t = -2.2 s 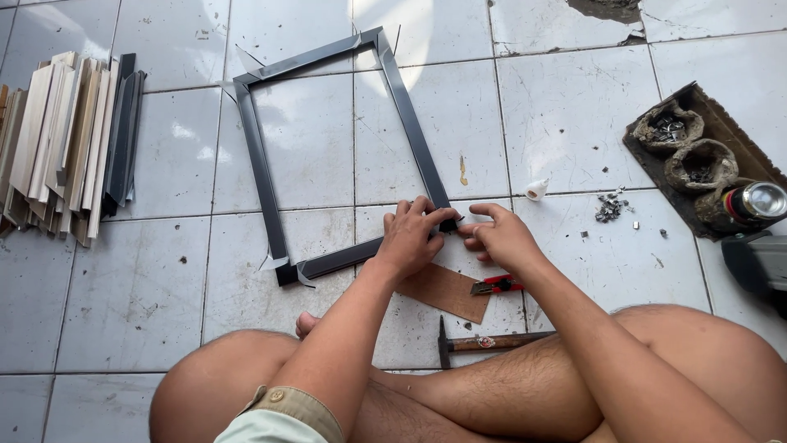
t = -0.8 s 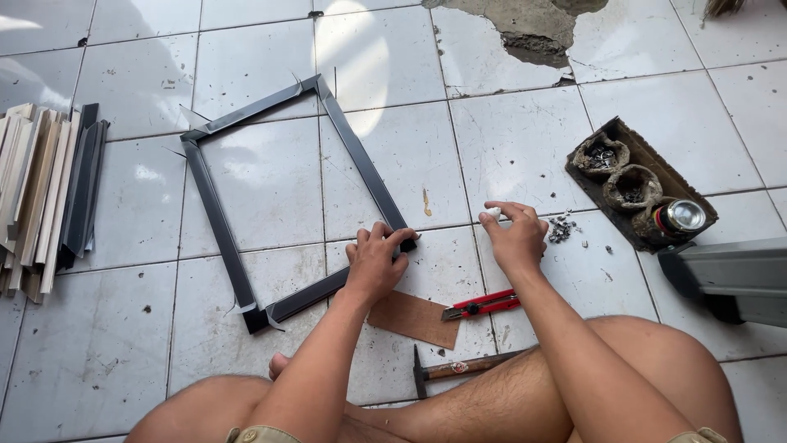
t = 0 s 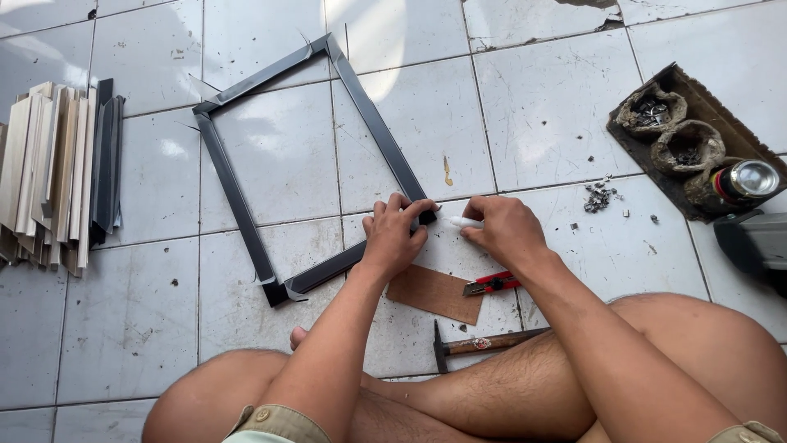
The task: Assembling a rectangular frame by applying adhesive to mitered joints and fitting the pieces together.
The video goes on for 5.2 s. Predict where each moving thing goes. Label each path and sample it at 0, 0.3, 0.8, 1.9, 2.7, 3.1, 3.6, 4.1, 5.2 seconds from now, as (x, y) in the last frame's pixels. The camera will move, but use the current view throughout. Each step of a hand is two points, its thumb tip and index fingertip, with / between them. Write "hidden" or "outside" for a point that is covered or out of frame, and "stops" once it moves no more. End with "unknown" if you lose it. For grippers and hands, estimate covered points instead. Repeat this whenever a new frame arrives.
dark gray rectangular picture frame: (310, 166) (311, 166) (310, 165) (309, 167) (310, 169) (318, 165) (312, 160) (328, 167) (300, 195)
small white glue bottle: (466, 223) (463, 225) (461, 224) (461, 224) (513, 188) stops
red utility knife: (494, 283) (494, 283) (494, 283) (494, 283) (494, 283) (494, 283) (494, 283) (494, 283) (477, 246)
right hand: (471, 232)/(471, 220) (467, 233)/(467, 222) (466, 232)/(467, 222) (464, 232)/(467, 223) (505, 199)/(516, 175) (508, 209)/(520, 196) (447, 235)/(450, 217) (471, 221)/(462, 212) (492, 259)/(495, 248)

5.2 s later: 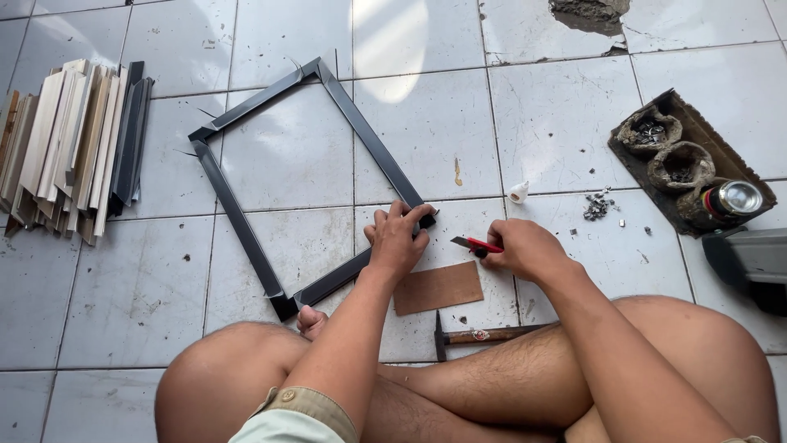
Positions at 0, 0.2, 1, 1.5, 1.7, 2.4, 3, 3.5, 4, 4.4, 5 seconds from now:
dark gray rectangular picture frame: (307, 186) (302, 184) (302, 179) (303, 178) (306, 174) (325, 162) (316, 140) (323, 181) (316, 186) (308, 180) (351, 148)
red utility knife: (481, 246) (483, 222) (459, 226) (457, 226) (464, 239) (490, 277) stops
left hand: (421, 234)/(431, 212) (418, 228)/(427, 207) (417, 225)/(425, 205) (417, 225)/(426, 204) (417, 228)/(428, 209) (421, 195)/(418, 205) (321, 219)/(298, 218) (231, 227)/(196, 227) (392, 100)/(338, 67) (407, 115)/(368, 81) (413, 260)/(451, 202)
right hand: (491, 263)/(495, 252) (482, 238)/(487, 225) (462, 230)/(474, 235) (459, 230)/(471, 234) (465, 244)/(478, 247) (484, 228)/(488, 224) (467, 219)/(472, 231) (467, 224)/(467, 229) (455, 224)/(461, 234) (455, 217)/(459, 229) (481, 221)/(479, 231)

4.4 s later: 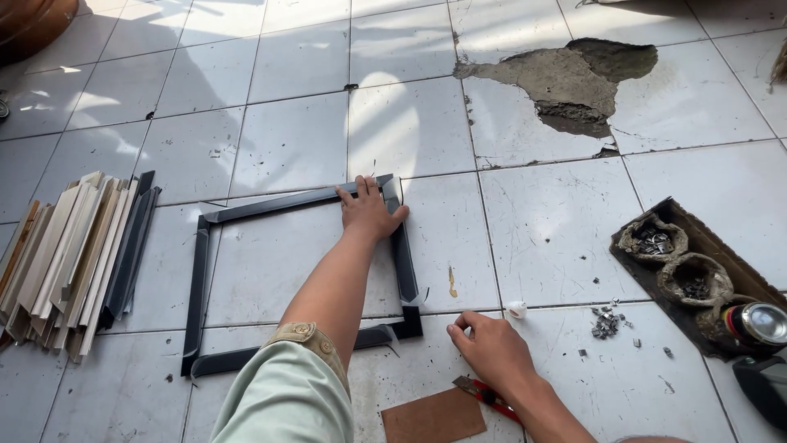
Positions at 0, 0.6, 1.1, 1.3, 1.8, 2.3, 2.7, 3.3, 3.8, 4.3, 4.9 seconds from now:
dark gray rectangular picture frame: (305, 276) (342, 256) (347, 260) (344, 256) (392, 244) (387, 237) (425, 199) (529, 221) (540, 256) (547, 260) (536, 261)
left hand: (404, 209)/(366, 177) (409, 375)/(448, 309) (365, 379)/(368, 336) (366, 354)/(385, 329) (366, 351)/(396, 333) (394, 345)/(374, 340) (393, 333)/(373, 306) (391, 310)/(357, 266) (421, 302)/(443, 289) (428, 354)/(449, 297) (444, 331)/(431, 318)
right hand: (452, 327)/(459, 338) (481, 332)/(480, 339) (483, 337)/(475, 329) (480, 331)/(472, 317) (462, 307)/(466, 317) (458, 305)/(448, 315) (456, 325)/(453, 317) (444, 349)/(452, 339) (450, 350)/(457, 346) (450, 354)/(458, 350) (442, 370)/(440, 345)

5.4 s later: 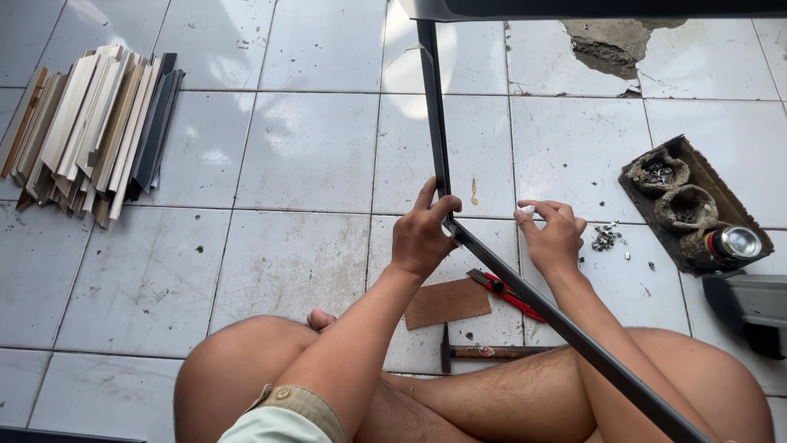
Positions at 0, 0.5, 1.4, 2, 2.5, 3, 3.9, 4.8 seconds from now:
dark gray rectangular picture frame: (566, 166) (557, 169) (559, 173) (558, 172) (560, 172) (566, 174) (574, 141) (571, 104)
small white glue bottle: (531, 213) (483, 225) (481, 226) (480, 225) (482, 224) (537, 213) (541, 225) hidden
left hand: (457, 228)/(456, 209) (454, 230)/(457, 210) (457, 230)/(455, 212) (455, 231)/(455, 213) (454, 231)/(455, 213) (453, 229)/(456, 209) (457, 223)/(451, 196) (450, 195)/(445, 201)
right hand: (519, 213)/(522, 207) (481, 239)/(476, 223) (476, 234)/(470, 218) (475, 234)/(468, 221) (474, 232)/(469, 218) (527, 221)/(528, 206) (470, 235)/(466, 218) (514, 222)/(509, 214)

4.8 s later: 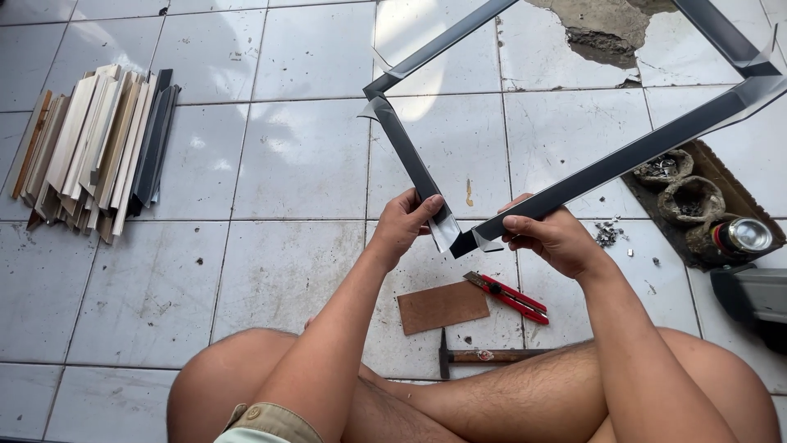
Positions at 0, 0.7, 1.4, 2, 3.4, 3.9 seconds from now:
dark gray rectangular picture frame: (559, 98) (535, 100) (522, 108) (522, 108) (588, 98) (458, 100)
left hand: (442, 197)/(438, 203) (445, 196)/(439, 204) (445, 201)/(438, 205) (445, 199)/(439, 201) (499, 227)/(490, 188) (497, 227)/(484, 184)
right hand: (507, 222)/(502, 214) (492, 231)/(495, 216) (488, 231)/(490, 216) (486, 230)/(487, 215) (505, 208)/(505, 199) (482, 215)/(488, 199)

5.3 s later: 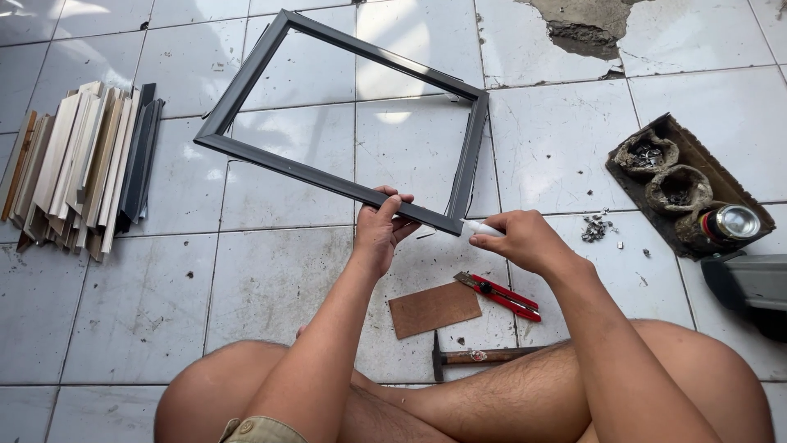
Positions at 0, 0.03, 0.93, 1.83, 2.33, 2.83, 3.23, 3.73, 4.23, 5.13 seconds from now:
dark gray rectangular picture frame: (350, 121) (350, 122) (349, 126) (361, 138) (364, 145) (365, 142) (361, 142) (353, 116) (355, 111) (518, 141)
small white glue bottle: (483, 229) (483, 229) (481, 230) (533, 214) (522, 207) (522, 207) (522, 207) (540, 196) (552, 223) hidden
left hand: (397, 198)/(390, 193) (397, 198)/(389, 193) (396, 199)/(388, 195) (395, 195)/(388, 192) (396, 196)/(388, 193) (393, 196)/(387, 193) (395, 197)/(389, 194) (402, 198)/(396, 194) (406, 201)/(400, 196) (391, 213)/(402, 198)
right hand: (474, 244)/(481, 236) (473, 245)/(480, 236) (475, 243)/(479, 233) (527, 224)/(528, 206) (481, 242)/(475, 211) (457, 250)/(450, 219) (503, 195)/(500, 187) (529, 199)/(539, 189) (541, 226)/(559, 204) (612, 161)/(560, 149)

